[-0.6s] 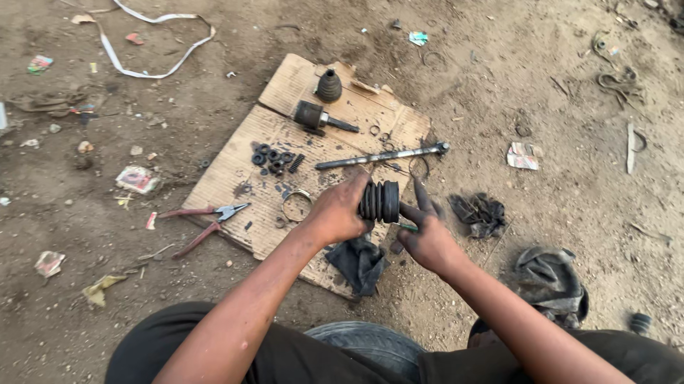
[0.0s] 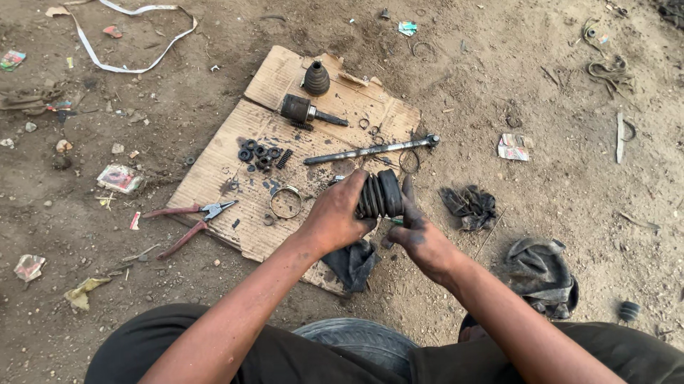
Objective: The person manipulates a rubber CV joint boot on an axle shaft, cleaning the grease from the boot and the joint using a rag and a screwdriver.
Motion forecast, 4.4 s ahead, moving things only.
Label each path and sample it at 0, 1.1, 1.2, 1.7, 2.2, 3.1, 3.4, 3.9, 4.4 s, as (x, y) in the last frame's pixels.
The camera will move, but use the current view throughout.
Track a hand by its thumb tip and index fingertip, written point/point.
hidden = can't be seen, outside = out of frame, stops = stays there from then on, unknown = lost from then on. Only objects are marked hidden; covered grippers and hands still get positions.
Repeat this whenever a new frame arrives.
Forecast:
black ribbed rubber CV boot: (379, 195) (371, 198) (371, 200) (374, 201) (374, 205) (379, 208) (378, 215) (360, 228) (367, 198)
left hand: (369, 226)/(361, 169) (363, 243)/(376, 170) (362, 244)/(376, 170) (357, 241)/(369, 184) (360, 244)/(374, 195) (368, 250)/(390, 201) (357, 242)/(390, 218) (316, 253)/(382, 225) (350, 239)/(369, 192)
right hand: (388, 236)/(377, 190) (427, 224)/(389, 200) (433, 219)/(389, 199) (433, 226)/(394, 203) (421, 232)/(386, 207) (419, 233)/(385, 204) (419, 240)/(378, 204) (416, 253)/(366, 243) (432, 231)/(387, 201)

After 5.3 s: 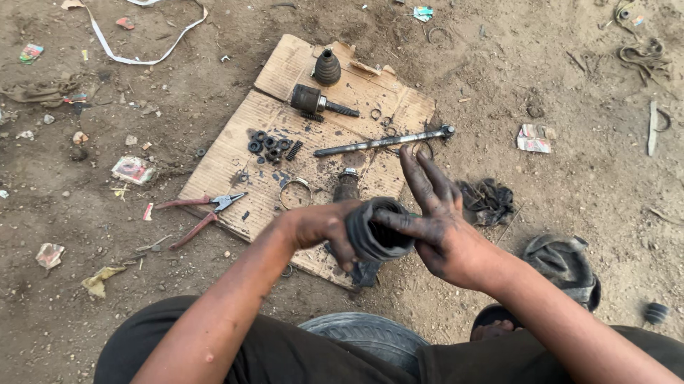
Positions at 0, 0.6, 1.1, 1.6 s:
black ribbed rubber CV boot: (378, 229) (373, 170) (353, 171) (366, 170)
small crumpled greasy black rag: (486, 202) (474, 197) (471, 195) (487, 203)
left hand: (348, 262)/(395, 231) (359, 205)/(348, 162) (344, 201)/(330, 169) (345, 196)/(339, 160)
right hand: (420, 238)/(372, 223) (461, 212)/(434, 167) (472, 210)/(498, 191) (506, 215)/(514, 215)

